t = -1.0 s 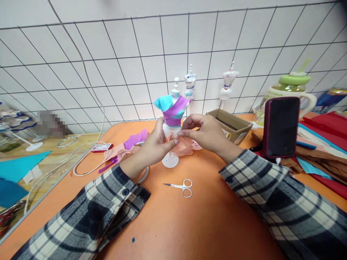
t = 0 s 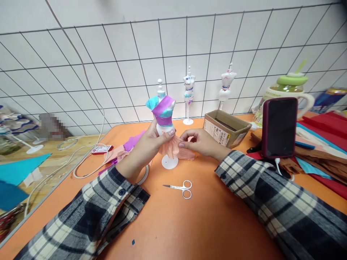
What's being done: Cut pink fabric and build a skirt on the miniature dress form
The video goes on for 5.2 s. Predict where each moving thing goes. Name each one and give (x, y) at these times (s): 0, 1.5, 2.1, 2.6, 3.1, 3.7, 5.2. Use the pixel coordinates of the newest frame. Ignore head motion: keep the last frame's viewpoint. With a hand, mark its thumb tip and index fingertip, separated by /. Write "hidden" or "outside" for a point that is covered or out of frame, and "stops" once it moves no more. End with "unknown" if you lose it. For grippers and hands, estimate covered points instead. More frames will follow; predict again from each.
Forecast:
miniature dress form with purple and teal top: (165, 126) (151, 128) (155, 128) stops
sheer pink fabric piece: (186, 154) (182, 157) (182, 158) (170, 197) (162, 201) (161, 202) (163, 204)
white double-sided tape roll: (142, 174) (142, 174) (142, 174) (142, 174) (142, 174) (141, 178) (135, 179)
small purple fabric scrap: hidden hidden hidden hidden (101, 196) (101, 196) (180, 178)
left hand: (175, 132)/(172, 125) (162, 134)/(154, 121) (157, 129)/(147, 117) (123, 197)/(130, 191) (111, 185)/(120, 184) (127, 189)/(130, 192) (128, 196)/(142, 177)
right hand: (178, 145)/(181, 145) (190, 163)/(190, 164) (191, 160)/(190, 162) (175, 198)/(173, 200) (175, 206)/(168, 203) (174, 202)/(165, 197) (178, 174)/(176, 173)

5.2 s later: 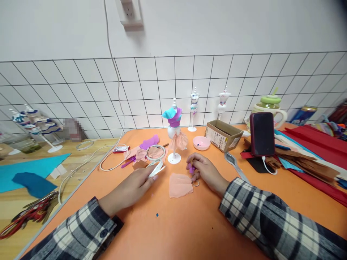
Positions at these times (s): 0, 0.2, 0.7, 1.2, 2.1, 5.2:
small silver scissors: (194, 181) (194, 181) (194, 181) (194, 181) (196, 167) (189, 174)
white double-sided tape roll: (155, 169) (156, 170) (160, 170) stops
left hand: (155, 178)/(162, 166) (156, 178)/(162, 169) (161, 181)/(166, 178) (164, 183)/(169, 173) (168, 186)/(167, 189) (168, 182)/(169, 183)
right hand: (191, 163)/(189, 163) (192, 156)/(191, 160) (224, 120)/(221, 117) (225, 123)/(221, 119) (200, 168)/(199, 169) unknown

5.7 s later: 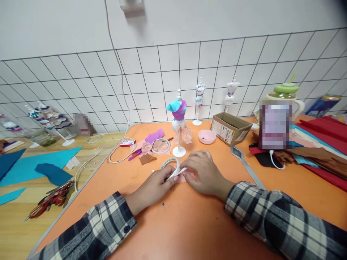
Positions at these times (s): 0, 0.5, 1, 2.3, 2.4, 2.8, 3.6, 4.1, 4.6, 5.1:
sheer pink fabric piece: (182, 178) (182, 178) (182, 178) (182, 178) (182, 178) (189, 179) (187, 183) (186, 182) (188, 180) (189, 177)
white double-sided tape roll: (170, 168) (172, 174) (169, 171) (153, 164) stops
left hand: (178, 177)/(176, 183) (178, 179)/(175, 186) (172, 171)/(168, 180) (173, 188)/(172, 190) (173, 188)/(172, 190) (185, 214)/(193, 189) (179, 170)/(184, 179) (179, 172)/(184, 181) (180, 172)/(183, 183) (179, 170)/(184, 178)
right hand: (186, 173)/(181, 170) (183, 179)/(183, 180) (184, 190)/(181, 192) (251, 147)/(234, 146) (253, 147)/(235, 148) (257, 149)/(241, 152) (193, 176)/(183, 170) (191, 181)/(179, 171) (190, 185)/(178, 173) (190, 181)/(178, 169)

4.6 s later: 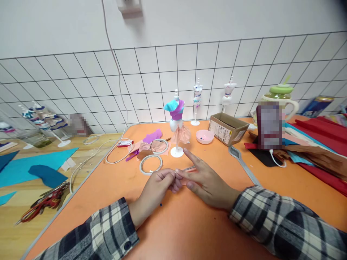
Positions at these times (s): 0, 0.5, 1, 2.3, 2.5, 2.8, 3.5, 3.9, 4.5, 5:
short white tape backing strip: hidden hidden hidden (173, 170) (174, 168) (177, 171) (181, 180) (182, 183) (185, 183) (182, 180)
left hand: (178, 172)/(181, 183) (176, 170)/(181, 178) (178, 172)/(182, 179) (173, 173)/(177, 180) (172, 174)/(175, 182) (172, 176)/(173, 187) (177, 185)/(172, 196) (177, 188)/(173, 199) (183, 180)/(180, 171) (186, 188)/(186, 197)
right hand: (187, 185)/(176, 173) (188, 181)/(175, 169) (187, 188)/(176, 172) (188, 181)/(175, 167) (189, 179)/(177, 165) (188, 178)/(180, 168) (186, 182)/(184, 175) (185, 182)/(183, 178) (189, 183)/(189, 184) (188, 188)/(186, 189)

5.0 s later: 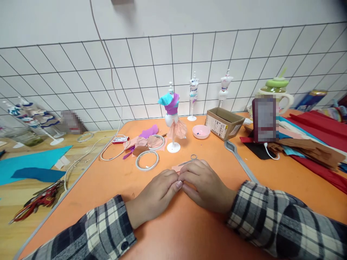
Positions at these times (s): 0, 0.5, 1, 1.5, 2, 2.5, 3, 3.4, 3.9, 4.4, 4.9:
sheer pink fabric piece: (178, 170) (178, 172) (181, 171) (179, 172) (179, 172) (181, 171) (183, 170) (183, 170) (181, 171) (179, 172) (188, 169)
short white tape backing strip: (177, 175) (174, 172) (172, 170) (179, 178) (167, 178) (156, 177) (201, 140) (225, 119) hidden hidden hidden
left hand: (181, 182)/(181, 191) (176, 179)/(174, 188) (164, 173)/(175, 170) (180, 181)/(181, 178) (175, 179)/(173, 182) (149, 147)/(154, 148) (160, 158)/(159, 163) (163, 159)/(165, 164) (174, 178)/(177, 183) (182, 184)/(181, 191) (184, 168)/(186, 161)
right hand: (183, 182)/(181, 183) (188, 177)/(186, 179) (192, 169)/(190, 172) (187, 177)/(185, 177) (188, 176)/(186, 180) (167, 183)/(165, 182) (190, 140)/(190, 143) (233, 113)/(229, 110) (178, 184)/(170, 180) (186, 181)/(181, 184) (196, 156)/(193, 158)

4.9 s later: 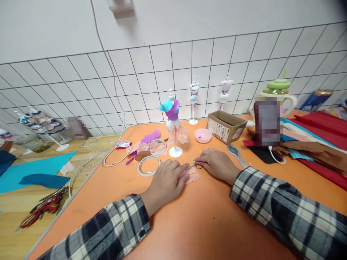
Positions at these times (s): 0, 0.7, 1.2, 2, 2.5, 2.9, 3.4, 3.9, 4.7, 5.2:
sheer pink fabric piece: (191, 175) (194, 174) (193, 173) (191, 176) (183, 178) (178, 180) (182, 182) (183, 181) (183, 177) (185, 180)
left hand: (186, 174)/(189, 166) (193, 172)/(194, 167) (195, 174)/(196, 168) (188, 174)/(189, 166) (178, 189)/(183, 189) (172, 185)/(176, 172) (178, 193)/(179, 197) (182, 194)/(185, 196) (182, 190)/(184, 192) (182, 190)/(183, 192)
right hand: (199, 161)/(196, 163) (201, 164)/(197, 164) (205, 163)/(197, 162) (209, 158)/(202, 158) (190, 191)/(186, 188) (193, 193)/(186, 192) (188, 193)/(188, 195) (189, 191)/(189, 193) (191, 187)/(191, 191) (191, 186)/(192, 190)

